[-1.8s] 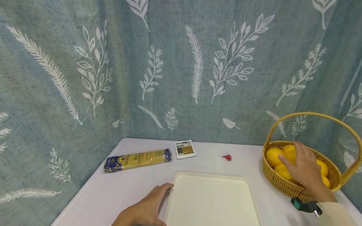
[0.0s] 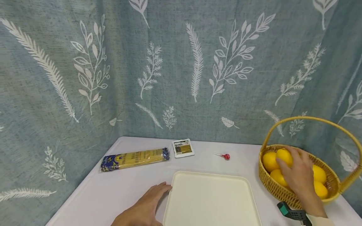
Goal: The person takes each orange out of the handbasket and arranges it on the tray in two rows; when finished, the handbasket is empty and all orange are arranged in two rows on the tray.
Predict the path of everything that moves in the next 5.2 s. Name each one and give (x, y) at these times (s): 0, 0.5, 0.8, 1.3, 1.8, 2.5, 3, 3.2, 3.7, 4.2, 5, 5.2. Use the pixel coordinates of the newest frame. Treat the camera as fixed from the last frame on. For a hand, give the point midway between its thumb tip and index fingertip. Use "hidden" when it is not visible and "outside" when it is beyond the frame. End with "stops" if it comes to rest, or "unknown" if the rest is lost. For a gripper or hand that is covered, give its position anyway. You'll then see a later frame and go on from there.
yellow-orange citrus fruit: (286, 158) (267, 157) (249, 154) (219, 159) (197, 169) (186, 175) (182, 175) stops
right hand: (271, 150) (254, 147) (236, 144) (207, 153) (186, 164) (179, 169) (179, 169) (180, 170) (192, 161) (219, 148) (255, 150) (260, 153)

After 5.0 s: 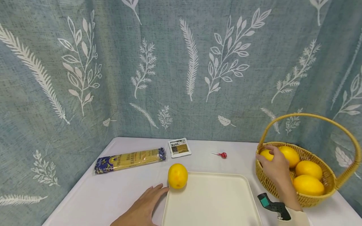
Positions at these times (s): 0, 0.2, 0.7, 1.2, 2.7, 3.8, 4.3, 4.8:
yellow-orange citrus fruit: hidden hidden hidden (274, 170) (269, 158) (234, 164) (219, 172) (212, 175)
right hand: (252, 149) (256, 151) (263, 159) (265, 164) (257, 145) (222, 153) (208, 160) (201, 164)

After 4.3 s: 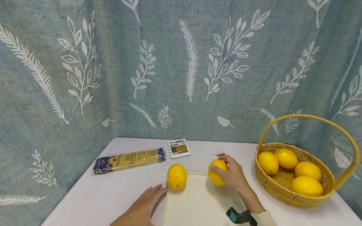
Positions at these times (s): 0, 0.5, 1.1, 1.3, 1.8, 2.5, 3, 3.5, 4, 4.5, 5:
yellow-orange citrus fruit: (218, 173) (212, 176) stops
right hand: (207, 160) (200, 165) (203, 161) (208, 158) (233, 147) (258, 149) (261, 155) (260, 159) (259, 158) (257, 153) (260, 148)

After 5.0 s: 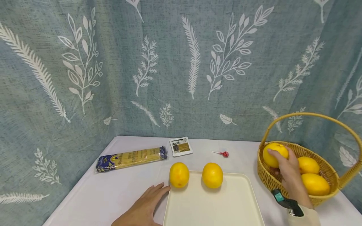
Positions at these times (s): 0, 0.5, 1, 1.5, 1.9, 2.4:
yellow-orange citrus fruit: (275, 155) (273, 155) (259, 160) (247, 169) (243, 176) (240, 177)
right hand: (263, 146) (263, 142) (245, 148) (232, 159) (227, 167) (226, 167)

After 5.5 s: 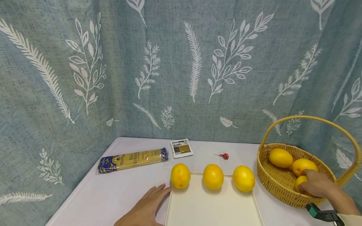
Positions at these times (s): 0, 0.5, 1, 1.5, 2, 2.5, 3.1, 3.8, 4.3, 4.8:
yellow-orange citrus fruit: hidden hidden hidden (286, 167) (268, 164) (250, 169) (229, 180) (205, 195) (190, 207) (181, 214)

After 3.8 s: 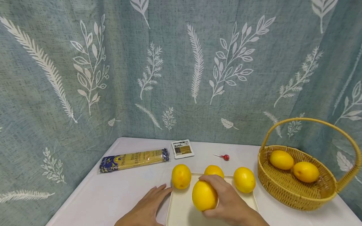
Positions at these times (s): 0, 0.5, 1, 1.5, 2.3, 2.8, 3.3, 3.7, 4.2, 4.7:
yellow-orange citrus fruit: (205, 196) (191, 207) (182, 215) (180, 214) (180, 215) (180, 213) stops
right hand: (193, 192) (179, 203) (169, 210) (167, 209) (168, 208) (168, 208) (168, 206) (168, 206) (169, 206) (186, 185)

